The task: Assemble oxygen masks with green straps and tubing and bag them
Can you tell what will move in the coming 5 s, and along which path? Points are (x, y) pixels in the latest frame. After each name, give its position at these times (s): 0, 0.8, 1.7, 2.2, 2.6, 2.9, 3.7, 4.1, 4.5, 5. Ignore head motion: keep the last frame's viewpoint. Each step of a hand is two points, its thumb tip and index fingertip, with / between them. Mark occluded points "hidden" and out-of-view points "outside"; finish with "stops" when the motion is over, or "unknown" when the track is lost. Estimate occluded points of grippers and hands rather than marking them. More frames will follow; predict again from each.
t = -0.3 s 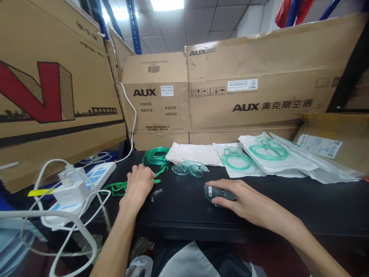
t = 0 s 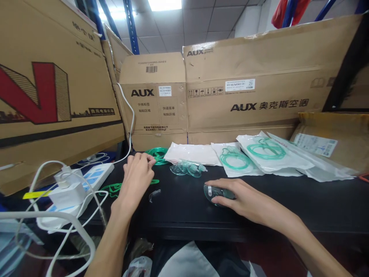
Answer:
clear oxygen mask: (218, 194) (243, 187) (238, 177) (233, 175) (231, 169) (229, 171) (225, 176) (225, 180) (222, 177) (227, 193)
green elastic strap: (154, 181) (213, 198) (178, 198) (198, 195) (213, 193) (211, 196) (218, 192) (213, 200) (214, 197) (223, 194)
left hand: (150, 163)/(153, 165) (210, 194)/(216, 194) (226, 185)/(228, 189) (224, 181)/(226, 187) (224, 176)/(226, 179) (226, 177)/(229, 175) (224, 178)/(221, 190) (224, 184)/(224, 194) (223, 181)/(222, 192) (221, 194)/(222, 204)
right hand: (216, 200)/(208, 184) (239, 184)/(233, 172) (236, 179)/(229, 165) (233, 178)/(225, 164) (232, 174)/(227, 161) (232, 173)/(230, 168) (231, 174)/(231, 180) (244, 160)/(243, 163) (229, 182)/(224, 171) (227, 199)/(217, 183)

